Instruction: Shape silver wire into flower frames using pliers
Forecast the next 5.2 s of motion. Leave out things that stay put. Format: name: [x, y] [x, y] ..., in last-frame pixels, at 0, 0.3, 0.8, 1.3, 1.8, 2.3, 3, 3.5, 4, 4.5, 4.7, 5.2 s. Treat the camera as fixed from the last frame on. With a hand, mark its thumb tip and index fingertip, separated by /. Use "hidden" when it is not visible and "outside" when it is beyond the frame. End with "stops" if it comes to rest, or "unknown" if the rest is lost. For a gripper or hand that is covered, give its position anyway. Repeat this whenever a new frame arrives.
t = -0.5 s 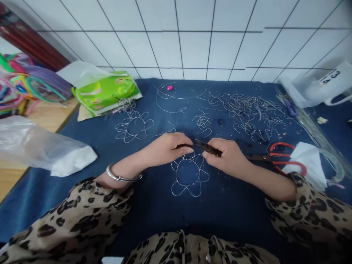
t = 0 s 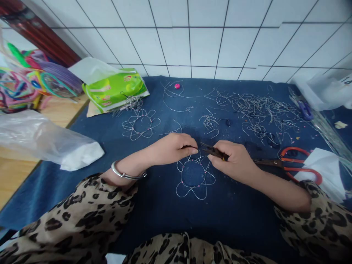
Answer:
silver wire flower frame: [194, 175] [194, 175] [192, 175] [192, 176] [194, 177] [196, 177] [195, 178] [196, 178] [197, 178] [199, 178] stops
left hand: [197, 150]/[197, 153] [191, 148]/[192, 153] [185, 157]/[187, 159] [186, 155]/[185, 160] [186, 155]/[189, 160] [188, 155]/[194, 159] [189, 156]/[193, 159] [189, 156]/[195, 159] [194, 159]/[197, 161] [201, 161]/[204, 164] [199, 161]/[203, 165] [196, 161]/[202, 165]

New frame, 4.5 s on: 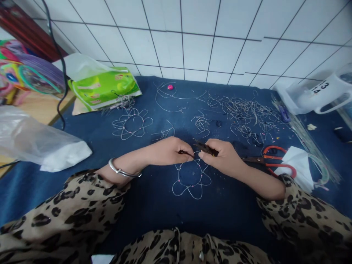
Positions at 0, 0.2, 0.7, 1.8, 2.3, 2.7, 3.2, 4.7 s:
dark pliers with yellow handles: [206, 148] [206, 148] [206, 149] [208, 148] [223, 130] [213, 152] [208, 157] [204, 156]
left hand: [192, 159]/[195, 162] [190, 159]/[194, 162] [188, 158]/[193, 162] [186, 160]/[189, 164] [186, 160]/[189, 163] [186, 157]/[189, 161] [187, 156]/[191, 159] [185, 157]/[188, 161]
right hand: [203, 154]/[211, 157] [203, 154]/[211, 157] [203, 154]/[210, 157] [202, 154]/[208, 156] [216, 133]/[211, 137] [207, 160]/[217, 160] [207, 162]/[219, 159] [205, 159]/[215, 157]

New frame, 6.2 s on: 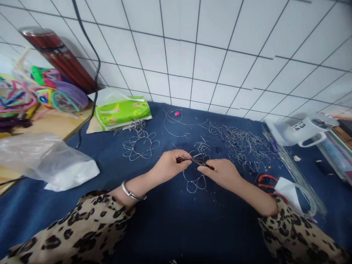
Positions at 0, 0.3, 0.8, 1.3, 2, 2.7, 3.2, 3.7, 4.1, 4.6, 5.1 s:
right hand: [200, 167]/[214, 174] [198, 166]/[212, 173] [202, 167]/[211, 171] [207, 168]/[217, 167] [209, 169]/[218, 166] [218, 162]/[223, 164] [207, 171]/[214, 167] [210, 168]/[218, 166] [207, 170]/[215, 167] stops

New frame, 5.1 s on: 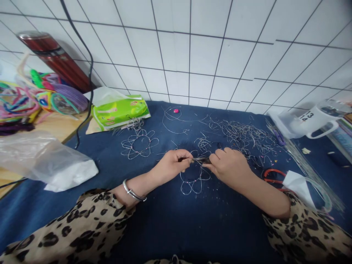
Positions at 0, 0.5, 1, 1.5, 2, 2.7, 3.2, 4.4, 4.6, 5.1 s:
silver wire flower frame: [193, 172] [192, 173] [192, 173] [193, 176] [193, 176] [193, 175] [194, 174] [195, 172] [196, 174] [196, 180]
left hand: [191, 161]/[194, 164] [191, 161]/[193, 164] [190, 162]/[192, 166] [191, 162]/[193, 165] [191, 163]/[192, 166] [191, 162]/[193, 166] [192, 161]/[193, 164] [192, 160]/[192, 161] [194, 161]/[194, 163] [196, 168]/[201, 166]
right hand: [206, 165]/[216, 163] [206, 165]/[216, 164] [206, 166]/[216, 164] [204, 168]/[217, 173] [205, 169]/[215, 168] [205, 167]/[215, 167] [206, 167]/[215, 166] [208, 166]/[210, 161] [206, 166]/[206, 163] [208, 164]/[211, 167]

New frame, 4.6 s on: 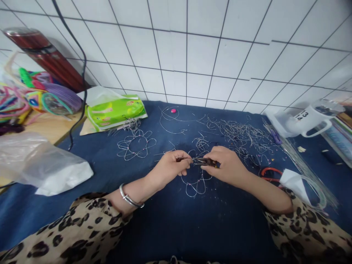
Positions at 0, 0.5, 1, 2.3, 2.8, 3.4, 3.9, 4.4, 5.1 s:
silver wire flower frame: [194, 175] [195, 181] [195, 181] [198, 187] [197, 187] [197, 188] [196, 180] [197, 183] [199, 180]
left hand: [192, 161]/[193, 163] [195, 168]/[200, 166] [197, 169]/[200, 167] [198, 169]/[197, 167] [198, 169]/[197, 167] [201, 169]/[197, 168] [195, 162]/[194, 163] [199, 164]/[197, 165] [197, 161]/[195, 164]
right hand: [205, 166]/[204, 163] [206, 164]/[209, 167] [205, 162]/[207, 163] [202, 165]/[205, 163] [203, 165]/[205, 165] [202, 166]/[201, 165] [203, 169]/[203, 171] [201, 170]/[203, 170] [206, 166]/[210, 171]

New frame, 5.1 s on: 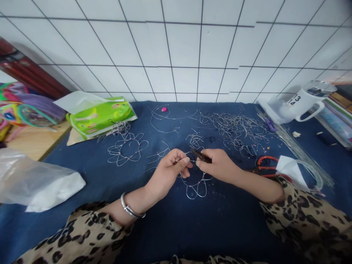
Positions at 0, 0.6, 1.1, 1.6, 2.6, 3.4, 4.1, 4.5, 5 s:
dark pliers with yellow handles: [202, 156] [202, 156] [202, 156] [200, 155] [198, 152] [198, 155] [197, 156] [200, 156] [208, 149]
left hand: [190, 158]/[188, 161] [190, 158]/[188, 161] [189, 163]/[193, 161] [187, 161]/[193, 157] [188, 166]/[191, 166] [188, 161]/[193, 160] [187, 164]/[189, 167] [185, 162]/[188, 164] [184, 160]/[187, 160]
right hand: [200, 162]/[205, 166] [200, 165]/[202, 167] [201, 166]/[203, 167] [200, 164]/[201, 166] [199, 162]/[200, 164] [200, 165]/[200, 167] [200, 166]/[202, 167] [200, 164]/[202, 167] [200, 152]/[202, 157]

